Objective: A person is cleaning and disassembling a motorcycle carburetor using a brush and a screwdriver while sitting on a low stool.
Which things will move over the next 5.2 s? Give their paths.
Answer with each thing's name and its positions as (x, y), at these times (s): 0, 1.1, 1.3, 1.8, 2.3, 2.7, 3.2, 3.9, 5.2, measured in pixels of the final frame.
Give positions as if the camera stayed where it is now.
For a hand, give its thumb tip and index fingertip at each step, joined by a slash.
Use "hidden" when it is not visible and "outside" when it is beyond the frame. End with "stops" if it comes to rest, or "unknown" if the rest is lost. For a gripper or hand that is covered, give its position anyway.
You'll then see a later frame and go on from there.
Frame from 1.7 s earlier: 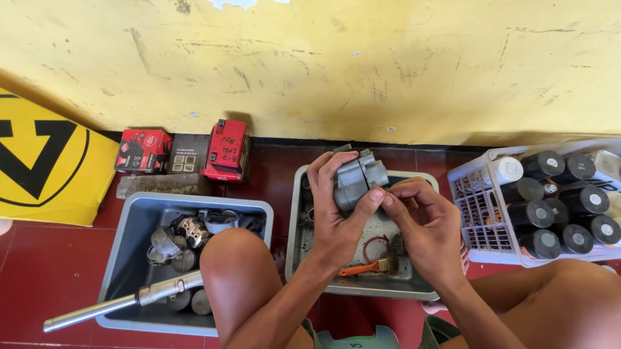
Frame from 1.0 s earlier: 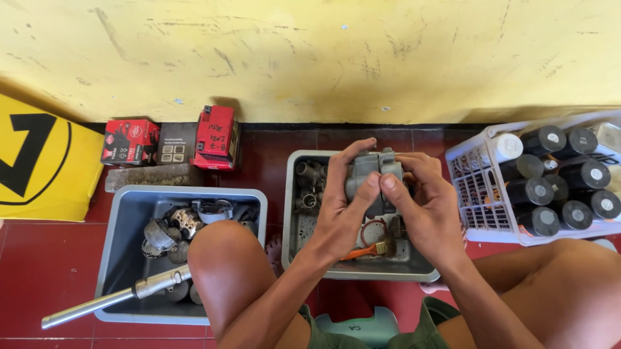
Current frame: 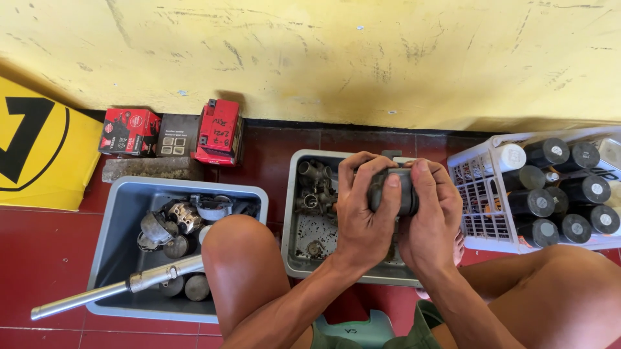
light grey carburetor: (393, 190) (387, 180) (389, 190) (368, 176) (318, 167) (322, 165) (319, 164) (330, 179) (320, 183)
left hand: (388, 176)/(395, 163) (357, 160)/(374, 151) (368, 170)/(379, 160) (351, 150)/(354, 149) (336, 161)/(307, 147) (341, 156)/(313, 149) (336, 153)/(310, 149) (318, 193)/(334, 128) (286, 168)/(353, 158)
right hand: (422, 162)/(406, 169) (446, 161)/(405, 158) (461, 139)/(422, 127) (467, 142)/(417, 137) (347, 254)/(346, 251) (346, 260)/(344, 252) (343, 259)/(348, 254) (342, 257)/(346, 254) (347, 264)/(356, 252)

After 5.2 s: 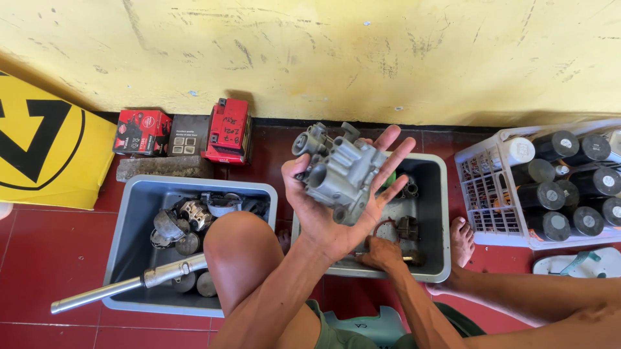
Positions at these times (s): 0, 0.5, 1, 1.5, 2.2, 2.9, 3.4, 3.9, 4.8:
light grey carburetor: (339, 170) (326, 174) (365, 167) (366, 161) (355, 158) (354, 159) (346, 165) (357, 165) (361, 163)
orange-handled brush: (400, 258) (402, 259) (403, 227) (420, 264) (394, 253) (403, 246) (455, 242) (402, 266) (420, 267)
left hand: (306, 156)/(371, 145) (290, 162)/(360, 146) (345, 158)/(365, 146) (354, 152)/(348, 156) (346, 144)/(340, 153) (353, 151)/(332, 157) (342, 153)/(329, 162) (347, 153)/(343, 163) (348, 158)/(371, 152)
right hand: (358, 260)/(367, 249) (365, 261)/(380, 249) (392, 230)/(398, 233) (397, 253)/(390, 232) (374, 239)/(367, 209) (395, 226)/(389, 209) (448, 244)/(427, 222) (409, 242)/(408, 242) (402, 253)/(395, 242)

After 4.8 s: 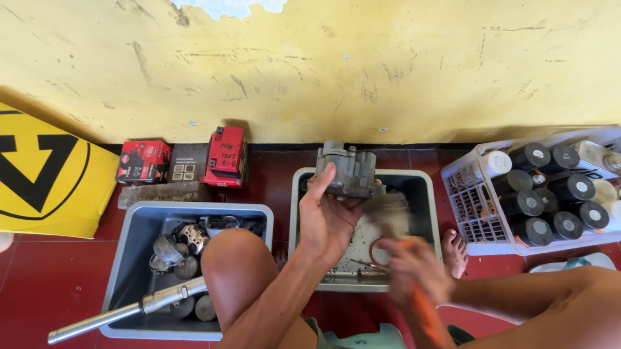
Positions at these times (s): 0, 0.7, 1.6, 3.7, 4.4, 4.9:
light grey carburetor: (346, 173) (367, 189) (372, 250) (176, 275) (200, 247) (219, 244)
orange-handled brush: (408, 267) (487, 292) (578, 195) hidden (408, 246) (402, 252)
left hand: (335, 168)/(355, 163) (349, 181)/(346, 170) (344, 231)/(380, 210) (221, 271)/(185, 251) (219, 268)/(187, 252) (193, 262)/(180, 252)
right hand: (393, 258)/(386, 249) (466, 271)/(420, 272) (590, 166)/(535, 185) unknown

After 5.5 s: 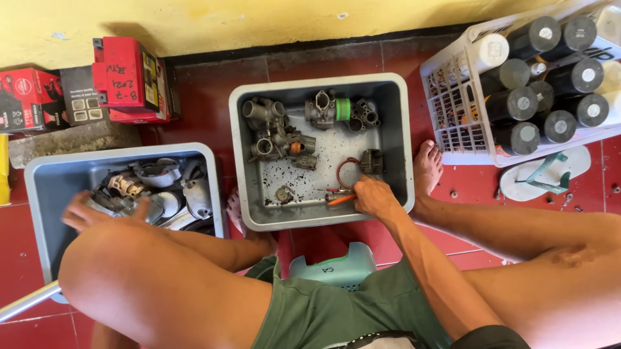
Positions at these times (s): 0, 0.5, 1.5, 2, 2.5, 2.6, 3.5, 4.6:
red and clear screwdriver: (332, 198) (332, 198) (332, 198) (332, 198) (365, 121) (368, 116) (354, 130) hidden
dark grimy carburetor: (362, 114) (362, 114) (362, 114) (362, 114) (362, 114) (362, 114) (364, 121) (270, 134)
left hand: (132, 195)/(87, 193) (102, 103)/(81, 91) (301, 153)/(277, 134) (303, 160)/(281, 138) (262, 145)/(260, 139) (268, 150)/(263, 146) (276, 161)/(274, 141) (203, 125)/(259, 35)
right hand: (359, 202)/(361, 196) (342, 200)/(348, 191) (350, 188)/(352, 187) (341, 190)/(345, 186) (374, 137)/(373, 133) (374, 128)/(378, 130) (349, 141)/(374, 127) (390, 199)/(452, 60)

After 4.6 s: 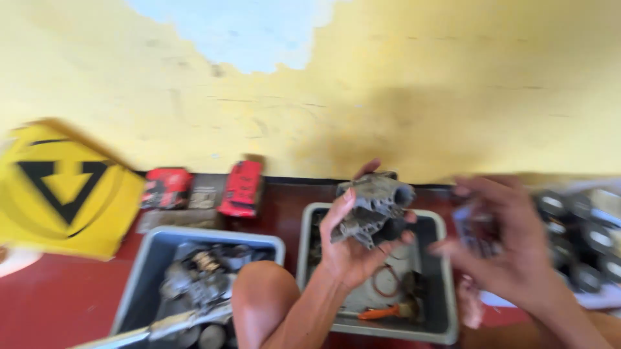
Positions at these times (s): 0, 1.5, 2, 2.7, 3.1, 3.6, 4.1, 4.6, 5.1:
red and clear screwdriver: hidden (415, 243) (410, 255) (414, 247) (415, 244) (452, 228) (477, 210) (464, 198) (470, 199)
dark grimy carburetor: (373, 207) (359, 209) (360, 211) (360, 207) (363, 207) (362, 201) (373, 203) (367, 206) (363, 207)
left hand: (354, 193)/(378, 165) (348, 226)/(352, 153) (339, 238)/(346, 152) (346, 236)/(345, 152) (353, 229)/(349, 153) (350, 208)/(346, 150) (346, 195)/(356, 158) (337, 187)/(367, 171) (333, 188)/(363, 171)
right hand: (437, 248)/(464, 184) (407, 273)/(402, 245) (408, 270)/(380, 271) (404, 265)/(378, 268) (409, 266)/(387, 252) (433, 257)/(432, 227) (436, 230)/(445, 213) (470, 213)/(471, 203) (461, 233)/(471, 203)

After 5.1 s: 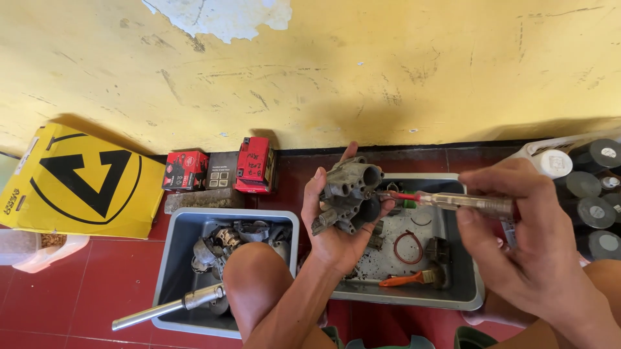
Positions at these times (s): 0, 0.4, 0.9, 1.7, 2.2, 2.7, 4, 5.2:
red and clear screwdriver: (444, 201) (447, 201) (456, 198) (464, 196) (463, 192) (458, 197) (455, 192) (458, 198)
left hand: (321, 172)/(357, 147) (325, 173)/(358, 147) (329, 174)/(361, 147) (336, 174)/(365, 150) stops
right hand: (467, 215)/(479, 179) (480, 210)/(478, 183) (480, 191)/(487, 170) (477, 194)/(491, 165) (491, 184)/(487, 176) (470, 189)/(484, 164) (484, 183)/(481, 176) (475, 194)/(490, 166)

